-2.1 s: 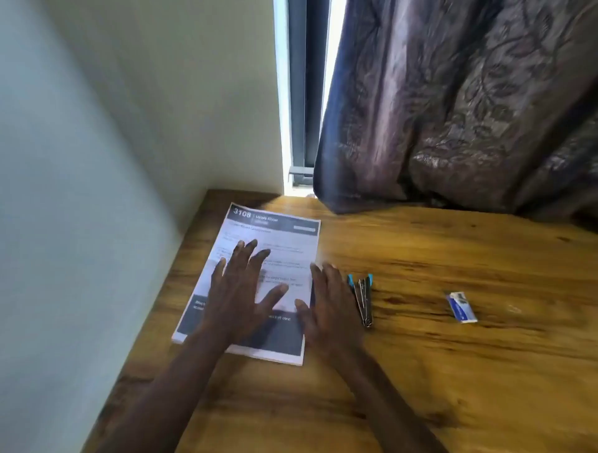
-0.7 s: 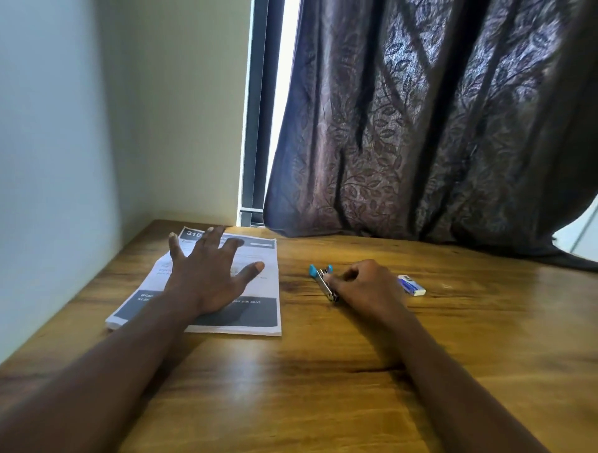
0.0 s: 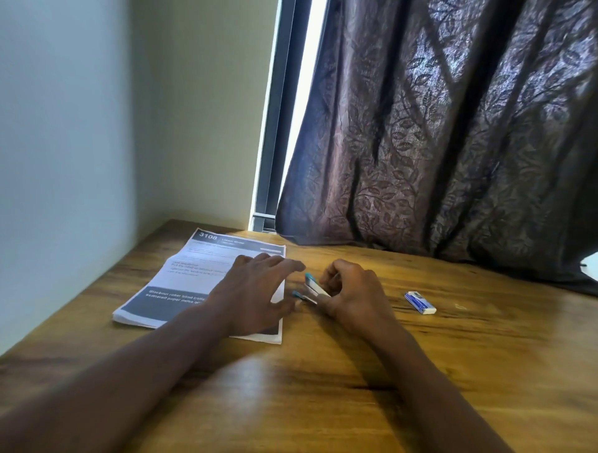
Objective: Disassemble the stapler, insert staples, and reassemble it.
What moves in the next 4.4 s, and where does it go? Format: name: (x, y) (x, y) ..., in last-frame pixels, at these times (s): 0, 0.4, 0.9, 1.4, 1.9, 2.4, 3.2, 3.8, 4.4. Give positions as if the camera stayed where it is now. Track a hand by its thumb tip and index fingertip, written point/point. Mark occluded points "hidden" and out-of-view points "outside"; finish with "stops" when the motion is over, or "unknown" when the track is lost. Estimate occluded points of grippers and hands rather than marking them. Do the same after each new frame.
metal stapler with blue tips: (313, 291) (308, 269) (299, 254) (302, 245) (309, 297) (317, 315) (314, 314) (305, 299) (300, 283)
left hand: (299, 296)/(307, 262) (298, 271)/(304, 255) (297, 257)/(299, 250) (249, 219)/(254, 213) (282, 243)/(290, 232) (293, 262)/(304, 250) (280, 260)/(288, 260) (272, 250)/(271, 239) (290, 266)/(287, 254)
right hand: (310, 298)/(318, 284) (313, 278)/(308, 258) (306, 268)/(301, 248) (328, 253)/(337, 245) (296, 257)/(284, 278) (300, 256)/(289, 288) (303, 279)/(294, 279) (296, 284)/(288, 278) (292, 276)/(291, 264)

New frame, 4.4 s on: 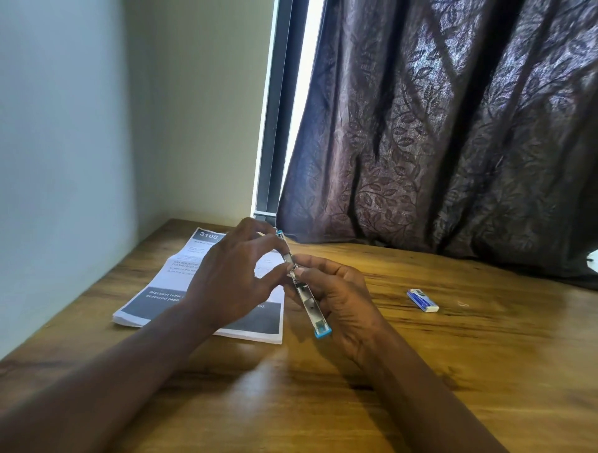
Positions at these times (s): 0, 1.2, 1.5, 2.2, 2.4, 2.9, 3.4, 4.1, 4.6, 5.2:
metal stapler with blue tips: (300, 283) (309, 285) (319, 285) (395, 312) (392, 312) (381, 312) (378, 316) (384, 331) (378, 332) (378, 332)
blue and white staple box: (422, 300) (422, 300) (422, 300) (422, 300) (422, 300) (422, 300) (422, 300) (422, 300) (413, 285) (402, 266)
left hand: (290, 266)/(287, 254) (305, 280)/(299, 277) (302, 267)/(296, 269) (331, 287)/(333, 289) (328, 293)/(327, 294) (339, 301)/(332, 288) (367, 302)/(369, 306) (350, 316)/(349, 305) (352, 318)/(347, 319) (349, 279)/(348, 272)
right hand: (292, 276)/(291, 264) (304, 281)/(302, 273) (315, 282)/(312, 274) (381, 302)/(380, 297) (379, 306)/(374, 296) (392, 312)/(372, 301) (384, 311)/(384, 308) (396, 298)/(389, 315) (399, 300)/(406, 309) (399, 275)/(404, 260)

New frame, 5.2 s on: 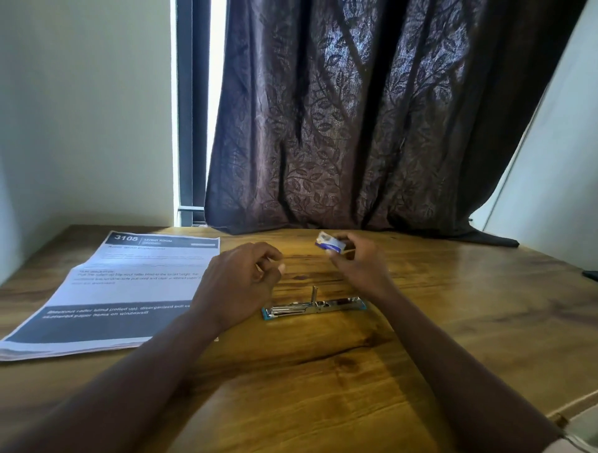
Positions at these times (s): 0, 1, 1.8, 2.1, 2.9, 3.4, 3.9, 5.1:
blue and white staple box: (331, 244) (289, 251) (289, 256) (293, 254) (295, 262) (300, 263) (299, 264) (303, 260)
left hand: (282, 263)/(281, 256) (264, 245)/(270, 234) (268, 253)/(268, 243) (269, 249)/(269, 240) (267, 257)/(272, 250) (275, 264)/(288, 257) (282, 270)/(283, 259) (284, 270)/(286, 261)
right hand: (329, 253)/(332, 238) (303, 257)/(293, 243) (307, 242)/(292, 239) (306, 242)/(294, 244) (305, 247)/(294, 247) (307, 248)/(293, 251) (306, 250)/(294, 251) (309, 241)/(303, 236)

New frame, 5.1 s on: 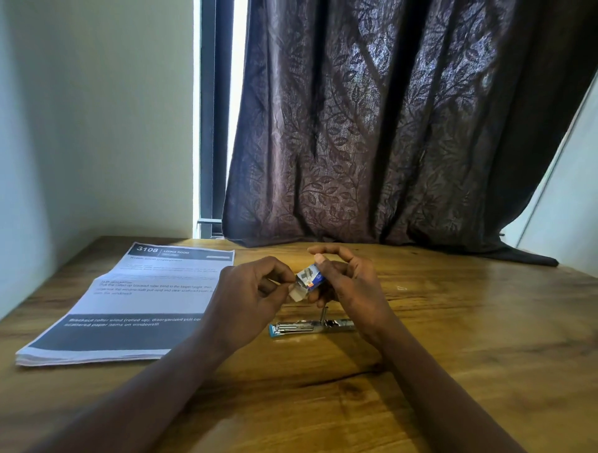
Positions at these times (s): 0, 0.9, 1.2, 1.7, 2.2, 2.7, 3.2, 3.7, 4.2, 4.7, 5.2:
blue and white staple box: (310, 277) (308, 280) (307, 279) (310, 280) (312, 277) (331, 268) (328, 271) (325, 273) (324, 273) (314, 272) (306, 276)
short silver staple strip: (274, 306) (274, 306) (274, 306) (274, 306) (274, 306) (274, 306) (274, 306) (274, 306) (275, 306) (282, 262) (291, 272)
left hand: (290, 287)/(292, 278) (297, 285)/(295, 282) (297, 285)/(293, 289) (297, 281)/(296, 286) (289, 273)/(290, 276) (275, 319)/(279, 306) (269, 293)/(276, 289) (273, 300)/(277, 295) (270, 303)/(271, 300) (276, 264)/(282, 259) (284, 275)/(286, 269)
right hand: (316, 258)/(311, 252) (315, 263)/(309, 259) (316, 264)/(308, 260) (317, 261)/(307, 265) (315, 261)/(307, 267) (332, 258)/(326, 262) (331, 259)/(326, 263) (329, 262)/(323, 266) (329, 260)/(325, 263) (320, 258)/(320, 259) (312, 260)/(311, 260)

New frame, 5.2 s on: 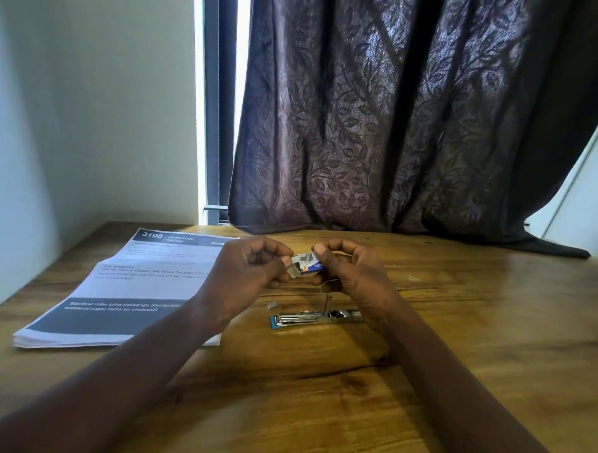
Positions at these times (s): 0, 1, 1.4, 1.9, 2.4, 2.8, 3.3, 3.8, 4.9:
metal stapler with blue tips: (321, 318) (321, 318) (321, 318) (321, 318) (321, 318) (321, 318) (321, 318) (321, 318) (309, 289)
blue and white staple box: (309, 263) (304, 263) (309, 262) (311, 263) (306, 265) (303, 264) (322, 247) (330, 282) hidden
small grey staple strip: (272, 305) (272, 305) (272, 305) (272, 305) (272, 305) (272, 305) (272, 305) hidden (275, 280)
left hand: (286, 262)/(288, 255) (289, 265)/(283, 256) (291, 268)/(290, 259) (292, 265)/(300, 258) (291, 274)/(293, 259) (291, 270)/(291, 260) (287, 252)/(294, 250) (276, 295)/(282, 279) (276, 285)/(277, 276)
right hand: (316, 246)/(315, 247) (312, 249)/(311, 249) (316, 247)/(311, 248) (320, 246)/(309, 251) (315, 248)/(307, 249) (312, 249)/(303, 248) (314, 255)/(316, 235) (319, 284)/(324, 267) (309, 296)/(308, 283)

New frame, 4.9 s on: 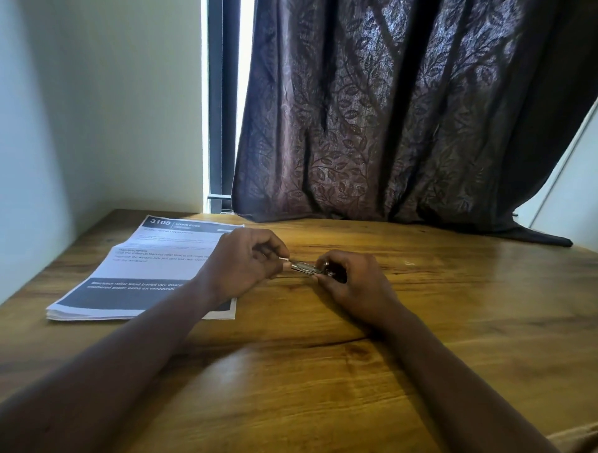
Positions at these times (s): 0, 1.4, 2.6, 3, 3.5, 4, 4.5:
metal stapler with blue tips: (315, 269) (308, 277) (301, 280) stops
small grey staple strip: (284, 260) (289, 271) hidden hidden hidden hidden hidden
right hand: (315, 276)/(313, 264) (292, 281)/(307, 277) (290, 286)/(306, 280) stops

